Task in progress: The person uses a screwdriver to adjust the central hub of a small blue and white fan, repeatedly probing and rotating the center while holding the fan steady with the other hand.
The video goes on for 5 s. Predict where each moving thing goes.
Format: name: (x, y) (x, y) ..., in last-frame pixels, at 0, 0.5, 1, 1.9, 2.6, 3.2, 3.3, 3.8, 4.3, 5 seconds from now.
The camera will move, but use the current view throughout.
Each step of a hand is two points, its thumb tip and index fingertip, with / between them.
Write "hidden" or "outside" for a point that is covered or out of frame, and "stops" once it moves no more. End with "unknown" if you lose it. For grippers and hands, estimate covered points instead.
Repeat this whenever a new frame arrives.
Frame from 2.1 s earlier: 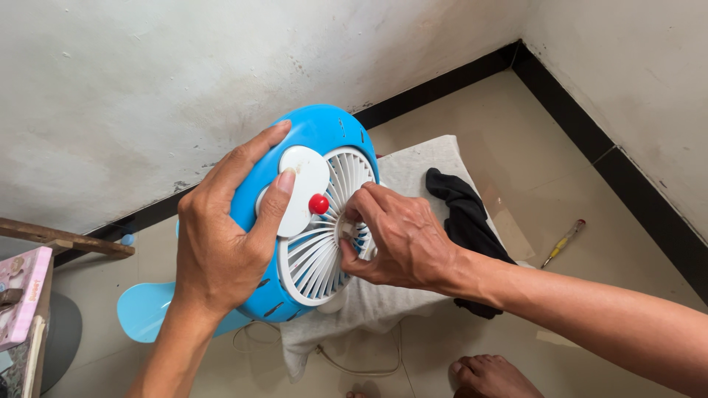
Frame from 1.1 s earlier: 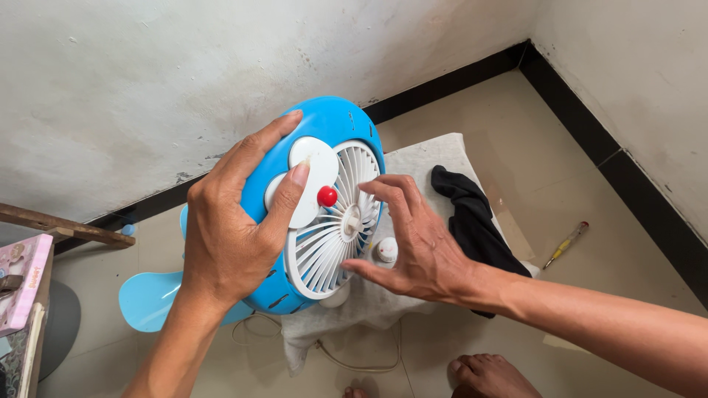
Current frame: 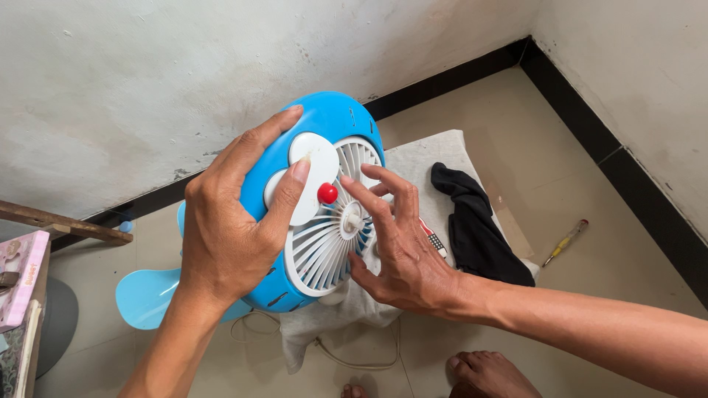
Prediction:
right hand: (353, 257)/(349, 178) (351, 253)/(365, 175) (356, 248)/(363, 176) (369, 255)/(401, 257) (370, 228)/(372, 174) (373, 219)/(368, 169) (374, 217)/(365, 162) (421, 282)/(402, 255) (463, 376)/(452, 359) (414, 314)/(412, 305)

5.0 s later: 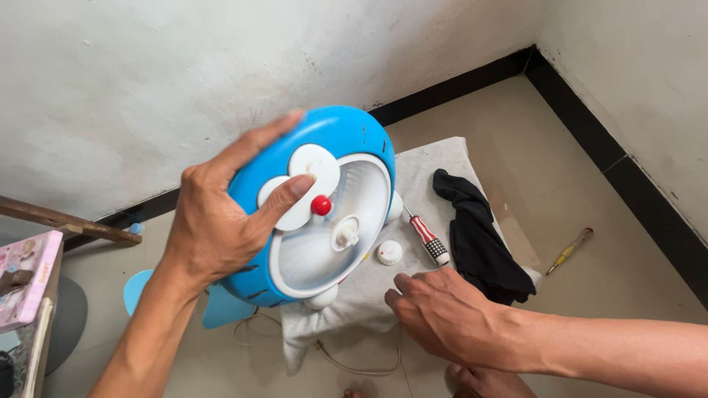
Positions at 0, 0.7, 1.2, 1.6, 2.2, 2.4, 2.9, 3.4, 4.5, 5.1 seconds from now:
left hand: (311, 182)/(294, 118) (313, 196)/(295, 128) (312, 201)/(294, 132) (312, 201)/(295, 133) (312, 202)/(296, 136) (312, 201)/(296, 136) (311, 198)/(296, 137) (311, 193)/(295, 137) (298, 181)/(292, 140) (293, 182)/(282, 140)
right hand: (411, 320)/(410, 311) (392, 318)/(384, 304) (352, 327)/(355, 314) (354, 319)/(353, 306) (363, 310)/(367, 299) (365, 310)/(369, 299) (366, 309)/(370, 298) (367, 308)/(369, 296) (362, 295)/(348, 275) (365, 277)/(341, 235)

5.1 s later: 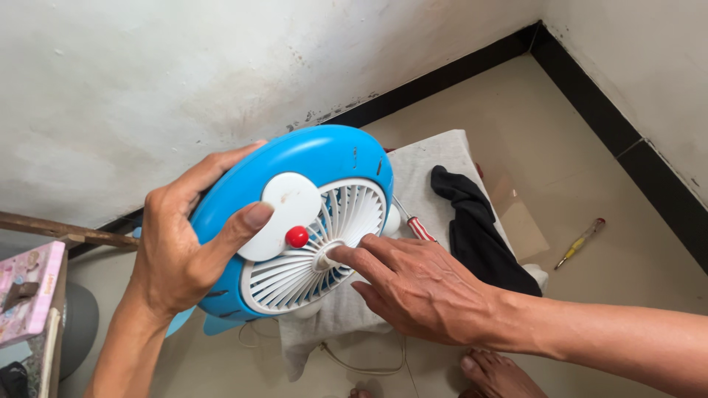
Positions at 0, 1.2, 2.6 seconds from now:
left hand: (270, 208)/(262, 155) (245, 211)/(251, 156) (267, 212)/(267, 162)
right hand: (363, 293)/(335, 251) (371, 274)/(334, 217) (347, 302)/(353, 217)

